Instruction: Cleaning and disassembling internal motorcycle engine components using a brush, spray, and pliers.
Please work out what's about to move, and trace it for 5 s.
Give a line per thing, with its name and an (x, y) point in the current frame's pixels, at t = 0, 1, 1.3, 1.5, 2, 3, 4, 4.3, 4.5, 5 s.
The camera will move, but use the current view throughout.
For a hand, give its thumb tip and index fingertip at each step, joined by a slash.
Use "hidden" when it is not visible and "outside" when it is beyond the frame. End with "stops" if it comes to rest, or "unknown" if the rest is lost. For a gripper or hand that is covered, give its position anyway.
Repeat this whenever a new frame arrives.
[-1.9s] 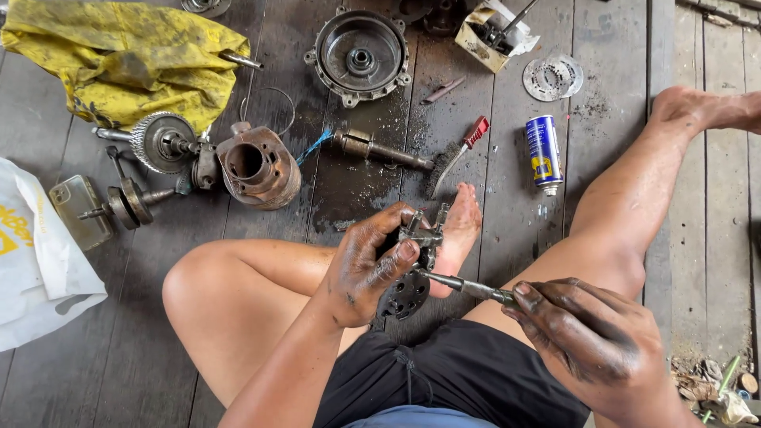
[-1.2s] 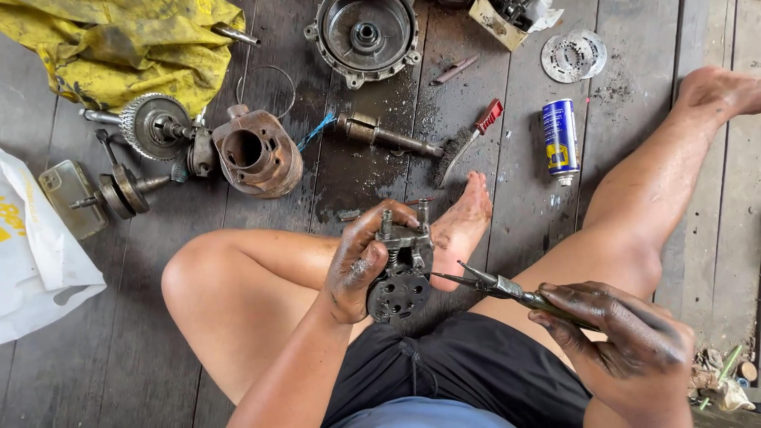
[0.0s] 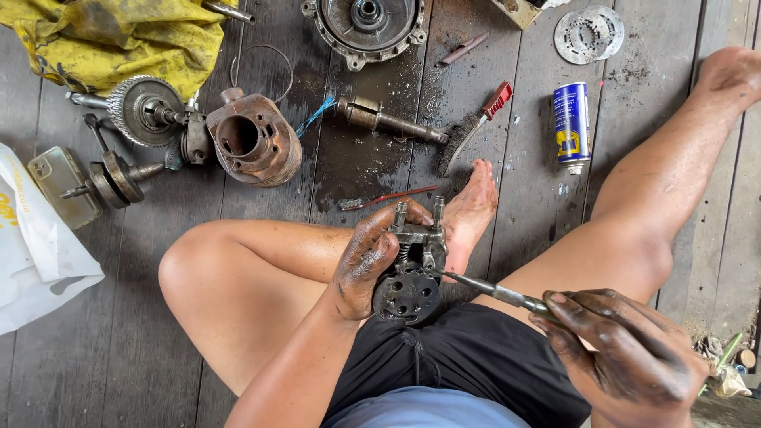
dark metal gear selector assembly with perforated disc: (410, 271) (427, 266) (392, 249) (399, 248) (397, 247) (381, 264) (374, 247) (403, 267) (371, 248) (382, 258)
green-handled circlip pliers: (526, 302) (512, 295) (545, 286) (509, 283) (488, 273) (489, 285) (518, 258) (492, 244) (503, 249) (489, 288)
left hand: (396, 238)/(423, 228) (432, 262)/(432, 237) (367, 251)/(385, 210) (380, 261)/(397, 218) (398, 267)/(404, 223) (353, 251)/(404, 228) (345, 228)/(407, 210) (398, 262)/(439, 221) (348, 235)/(401, 183) (369, 249)/(430, 187)
right hand: (546, 323)/(559, 314) (551, 332)/(548, 302) (569, 321)/(575, 288) (537, 319)/(538, 285) (526, 307)/(520, 273) (514, 312)/(519, 283) (525, 283)/(537, 254) (502, 273)/(510, 249) (510, 275)/(521, 251) (500, 309)/(514, 282)

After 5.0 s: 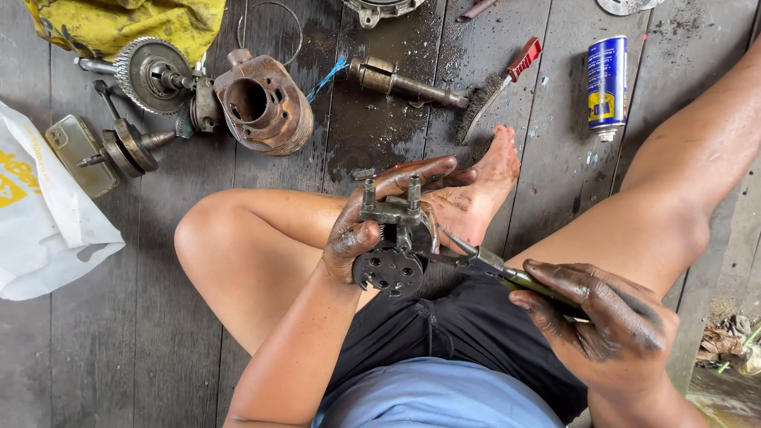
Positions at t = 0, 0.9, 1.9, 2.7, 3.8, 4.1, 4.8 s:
dark metal gear selector assembly with perforated disc: (392, 245) (409, 247) (395, 240) (408, 243) (402, 186) (382, 157) (384, 177)
green-handled circlip pliers: (509, 275) (501, 260) (506, 280) (510, 217) (492, 220) (489, 207) (505, 178)
left hand: (377, 236)/(448, 166) (408, 216)/(465, 184) (383, 206)/(449, 188) (381, 210)/(444, 208) (392, 149)/(406, 156) (359, 108)/(399, 133) (352, 140)/(405, 145)
right hand: (520, 298)/(538, 270) (525, 279)/(531, 255) (534, 303)/(523, 272) (518, 239)/(530, 220) (515, 238)/(510, 213) (517, 225)/(509, 206) (514, 208)/(522, 186)

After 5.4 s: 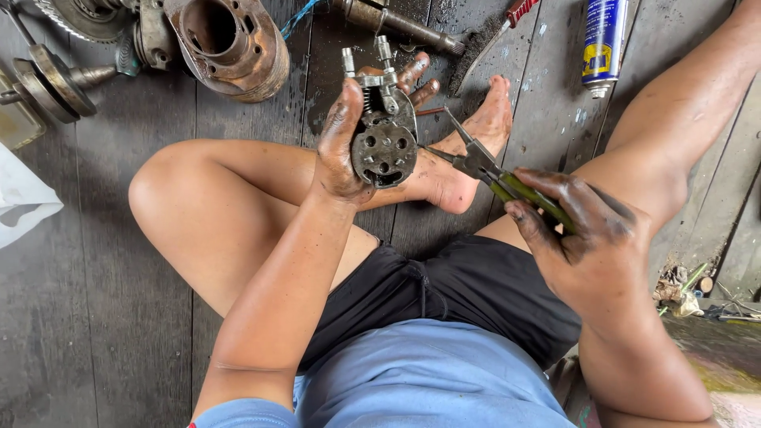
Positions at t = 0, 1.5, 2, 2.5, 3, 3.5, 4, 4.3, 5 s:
dark metal gear selector assembly with perforated disc: (383, 128) (371, 113) (376, 113) (380, 112) (380, 120) (394, 123) (400, 134) (413, 141) (416, 144)
green-handled circlip pliers: (497, 177) (489, 153) (487, 139) (493, 136) (488, 133) (493, 122) (493, 132) (506, 135) (507, 151)
left hand: (351, 90)/(386, 92) (328, 71)/(381, 74) (321, 78)/(389, 86) (323, 80)/(380, 86) (322, 83)/(385, 88) (343, 86)/(400, 97) (366, 92)/(410, 107) (383, 95)/(425, 126) (396, 97)/(438, 137)
right hand: (516, 208)/(524, 179) (506, 201)/(516, 154) (506, 186)/(515, 140) (515, 185)/(520, 140) (510, 182)/(516, 130) (528, 161)/(523, 118) (531, 167)/(519, 123) (548, 157)/(533, 117) (552, 176)/(537, 133)

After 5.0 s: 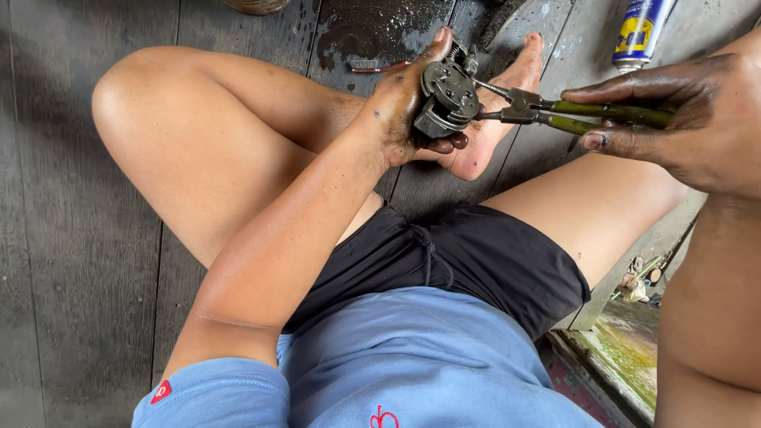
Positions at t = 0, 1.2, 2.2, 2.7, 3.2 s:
dark metal gear selector assembly with perforated disc: (448, 92) (448, 97) (435, 78) (424, 68) (421, 71)
green-handled circlip pliers: (545, 112) (553, 122) (546, 121) (584, 123) (610, 153)
left hand: (441, 27)/(469, 89) (451, 33)/(467, 100) (416, 15)/(455, 40) (397, 3)/(455, 43) (397, 3)/(459, 48)
right hand: (591, 144)/(583, 95) (598, 163)/(589, 107) (576, 161)/(580, 118) (575, 163)/(597, 129) (626, 199)/(595, 204)

